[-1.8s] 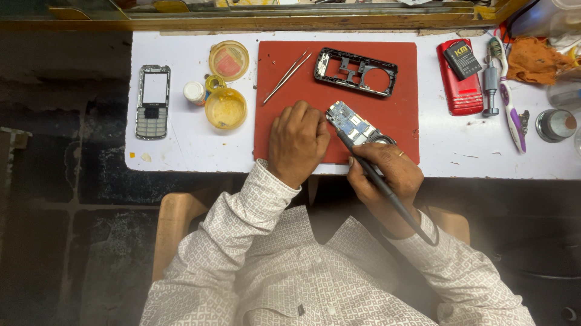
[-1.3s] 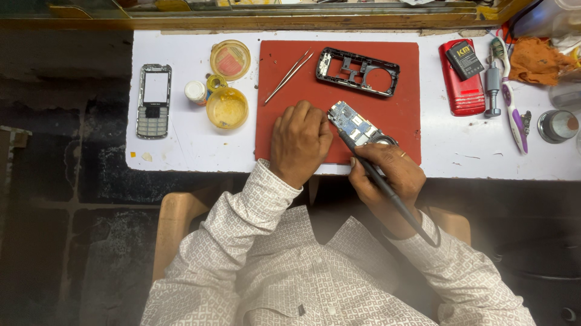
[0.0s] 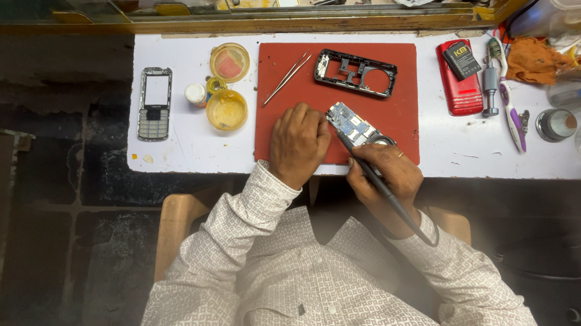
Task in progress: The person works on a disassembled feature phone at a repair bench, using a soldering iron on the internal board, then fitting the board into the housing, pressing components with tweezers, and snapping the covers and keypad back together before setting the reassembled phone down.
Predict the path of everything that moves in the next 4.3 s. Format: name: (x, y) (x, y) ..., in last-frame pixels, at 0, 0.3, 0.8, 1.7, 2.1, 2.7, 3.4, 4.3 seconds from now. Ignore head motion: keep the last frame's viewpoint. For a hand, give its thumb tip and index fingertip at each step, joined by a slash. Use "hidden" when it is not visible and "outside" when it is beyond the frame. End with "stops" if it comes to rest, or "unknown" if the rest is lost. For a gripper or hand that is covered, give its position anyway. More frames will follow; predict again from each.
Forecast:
left hand: (323, 124)/(318, 124) (322, 124)/(318, 123) (322, 124)/(318, 123) (319, 126)/(317, 123) (318, 126)/(316, 125) (319, 126)/(315, 122) (320, 115)/(312, 114) (323, 115)/(314, 115)

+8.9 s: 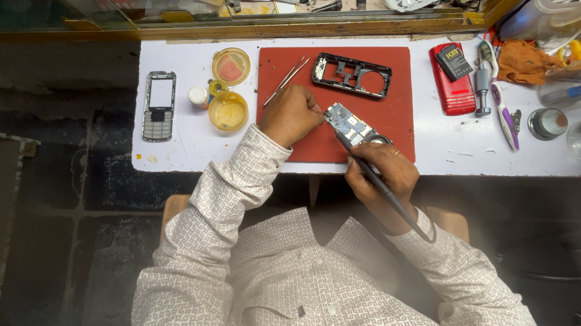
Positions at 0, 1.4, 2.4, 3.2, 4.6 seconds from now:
black soldering iron: (373, 177) (380, 174) (375, 150) (376, 151) outside
left hand: (320, 117)/(312, 117) (319, 116)/(314, 115) (319, 124)/(311, 121) (318, 121)/(312, 118) (294, 117)/(296, 114)
right hand: (353, 158)/(358, 148) (358, 156)/(363, 145) (358, 143)/(366, 127) (358, 143)/(365, 126) outside

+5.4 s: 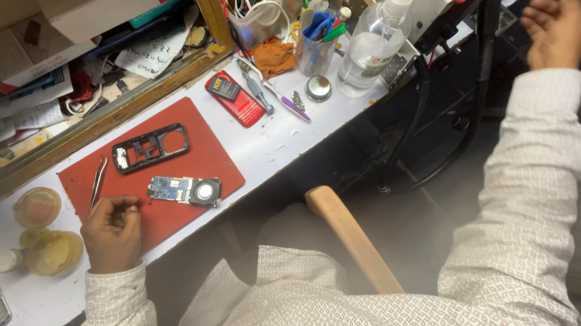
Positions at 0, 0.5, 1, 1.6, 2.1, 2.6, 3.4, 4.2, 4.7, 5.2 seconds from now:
blue phone circuit board with speaker: (184, 190) (184, 190) (184, 190) (195, 182) (204, 174) (193, 166) (170, 183) (172, 181) (171, 183) (170, 188)
black phone housing frame: (152, 149) (152, 149) (152, 149) (162, 141) (170, 143) (184, 193) (190, 192) (198, 189) (189, 192) (186, 191)
left hand: (131, 208)/(134, 203) (136, 206)/(139, 200) (151, 191)/(149, 189) (165, 158)/(132, 130) (178, 158)/(148, 124) (191, 204)/(165, 169) (169, 186)/(166, 170) (167, 171)/(173, 169) (166, 170)/(171, 161) (164, 170)/(177, 169)

